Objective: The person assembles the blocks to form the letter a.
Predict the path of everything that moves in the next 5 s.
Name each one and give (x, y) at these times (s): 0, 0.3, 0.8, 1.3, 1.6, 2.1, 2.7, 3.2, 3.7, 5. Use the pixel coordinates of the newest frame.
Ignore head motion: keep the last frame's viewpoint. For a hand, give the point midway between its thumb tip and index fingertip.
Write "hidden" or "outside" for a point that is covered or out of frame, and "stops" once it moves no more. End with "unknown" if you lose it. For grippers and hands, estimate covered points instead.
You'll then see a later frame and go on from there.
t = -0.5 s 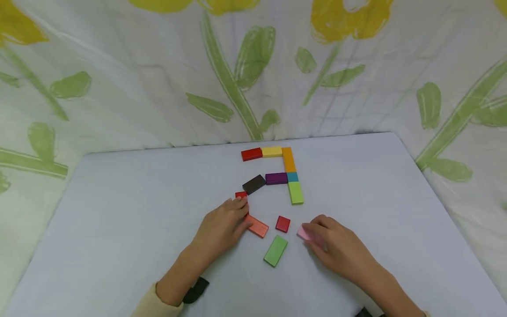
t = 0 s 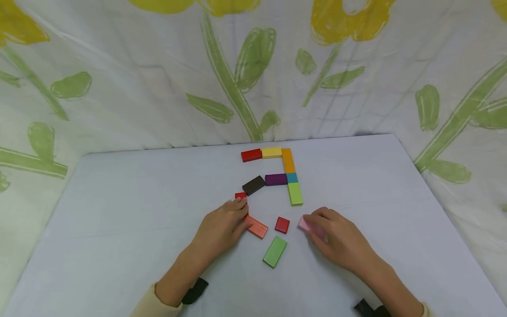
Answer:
pink rectangular block: (311, 227) (312, 221) (313, 217) (313, 218) (313, 218) stops
small red square block: (282, 225) (282, 225) (282, 225) (282, 225) (282, 225) (282, 225) (281, 227) (283, 225) (287, 222) (294, 215)
right hand: (303, 228) (305, 223) (306, 219) (306, 220) (305, 219) (284, 225) (275, 233) (279, 232) (281, 227) (288, 219)

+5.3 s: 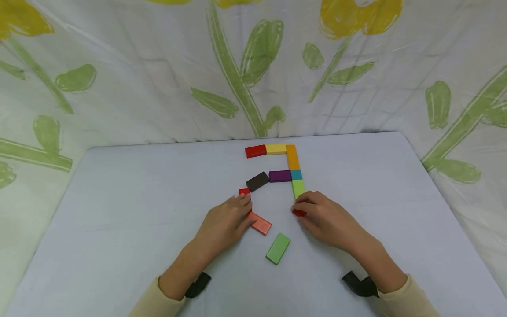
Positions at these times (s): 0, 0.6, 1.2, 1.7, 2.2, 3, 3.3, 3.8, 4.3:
green rectangular block: (278, 248) (278, 248) (278, 248) (278, 248) (278, 248) (278, 248) (278, 248) (283, 238) (286, 230)
right hand: (294, 216) (295, 216) (295, 216) (297, 215) (290, 233) (275, 255) (274, 255) (280, 244) (283, 235)

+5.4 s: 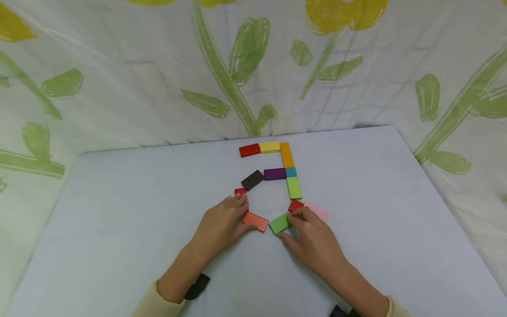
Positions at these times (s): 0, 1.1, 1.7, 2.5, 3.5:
right hand: (280, 228) (276, 239) (276, 241) (305, 214) (308, 217)

